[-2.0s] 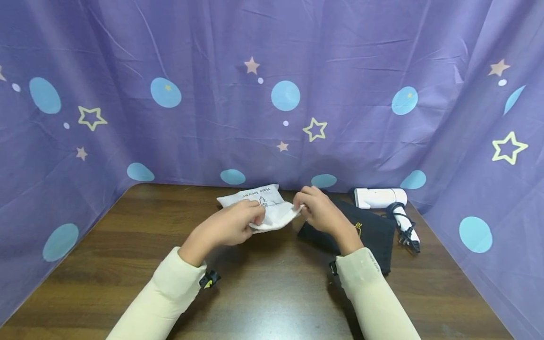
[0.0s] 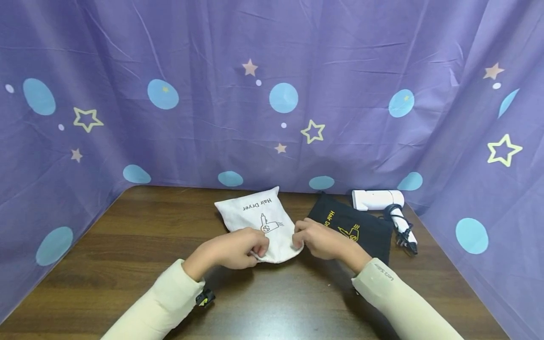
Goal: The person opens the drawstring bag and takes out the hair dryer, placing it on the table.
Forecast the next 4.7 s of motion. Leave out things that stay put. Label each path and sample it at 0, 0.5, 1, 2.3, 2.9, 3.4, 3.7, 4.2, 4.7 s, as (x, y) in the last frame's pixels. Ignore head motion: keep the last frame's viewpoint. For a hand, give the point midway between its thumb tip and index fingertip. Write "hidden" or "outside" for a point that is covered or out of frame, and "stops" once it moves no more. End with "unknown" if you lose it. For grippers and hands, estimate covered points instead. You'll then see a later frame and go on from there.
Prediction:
dark teal hair dryer: hidden (279, 259) (279, 259) (267, 241) (266, 241) (267, 238) (266, 239) (270, 240) (276, 233)
left hand: (249, 256) (250, 245) (249, 233) (244, 229) (244, 235) (237, 228) (220, 217) (211, 218) (200, 214)
right hand: (297, 244) (293, 238) (280, 257) (257, 236) (263, 238) (267, 235) (266, 236) (268, 237) (274, 237)

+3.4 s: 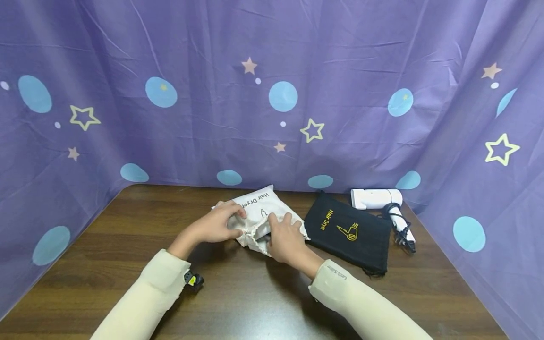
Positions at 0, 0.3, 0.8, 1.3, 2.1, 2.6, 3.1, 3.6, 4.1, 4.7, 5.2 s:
white drawstring bag: (258, 216) (258, 217) (258, 218) (250, 221) (250, 222) (251, 223) (250, 221) (244, 219) (246, 217) stops
dark teal hair dryer: (266, 237) (265, 238) (269, 238) (275, 232) (273, 230) (273, 230) (272, 227) (273, 227) (274, 223) (276, 222) (279, 221)
left hand: (237, 227) (220, 216) (210, 217) (199, 213) (204, 219) (204, 220) (202, 219) (196, 214) (205, 219) (201, 217) (199, 214)
right hand: (266, 234) (266, 235) (268, 236) (274, 236) (270, 232) (268, 231) (266, 228) (273, 226) (274, 221) (279, 221) (281, 221)

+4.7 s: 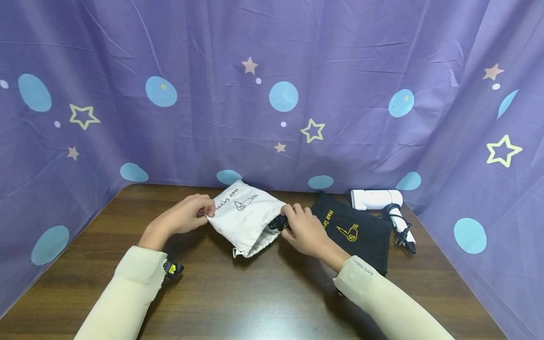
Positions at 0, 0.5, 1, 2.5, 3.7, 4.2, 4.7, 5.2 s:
white drawstring bag: (246, 215) (244, 213) (243, 212) (234, 220) (223, 233) (217, 233) stops
dark teal hair dryer: (276, 223) (278, 222) (278, 220) (270, 222) (262, 227) (259, 226) stops
left hand: (201, 217) (199, 214) (205, 215) (226, 205) (225, 205) (216, 203) (220, 204) (224, 206)

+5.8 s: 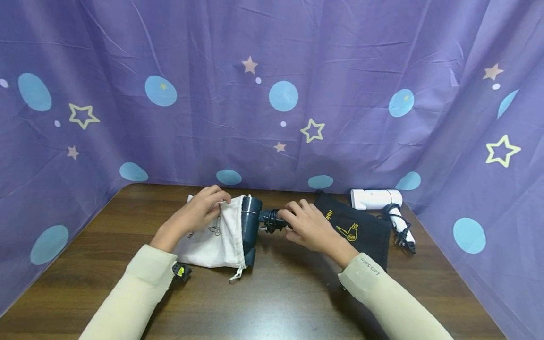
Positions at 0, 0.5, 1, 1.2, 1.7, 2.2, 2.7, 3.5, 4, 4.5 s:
dark teal hair dryer: (258, 223) (259, 218) (263, 213) (267, 208) (278, 197) (277, 190) (271, 188) (265, 188) (256, 193) (255, 195)
left hand: (217, 204) (216, 205) (215, 207) (215, 207) (216, 209) (219, 212) (222, 215) (221, 223) (224, 223) (225, 224)
right hand: (276, 223) (279, 219) (285, 215) (290, 211) (300, 203) (295, 197) (284, 197) (275, 198) (267, 202) (265, 204)

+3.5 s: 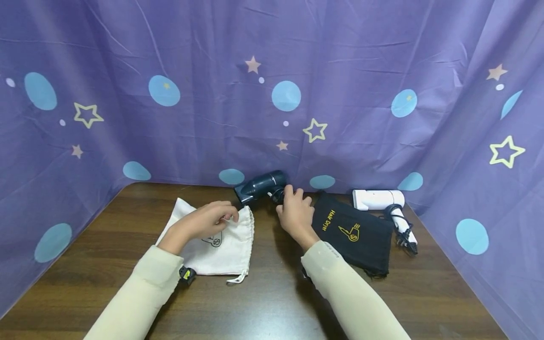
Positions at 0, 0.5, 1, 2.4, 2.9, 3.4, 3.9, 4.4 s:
dark teal hair dryer: (267, 188) (259, 193) stops
left hand: (223, 222) (226, 223) (227, 223) (230, 222) (231, 226) (231, 240) stops
right hand: (277, 198) (269, 202) (267, 204) (269, 206) (271, 211) stops

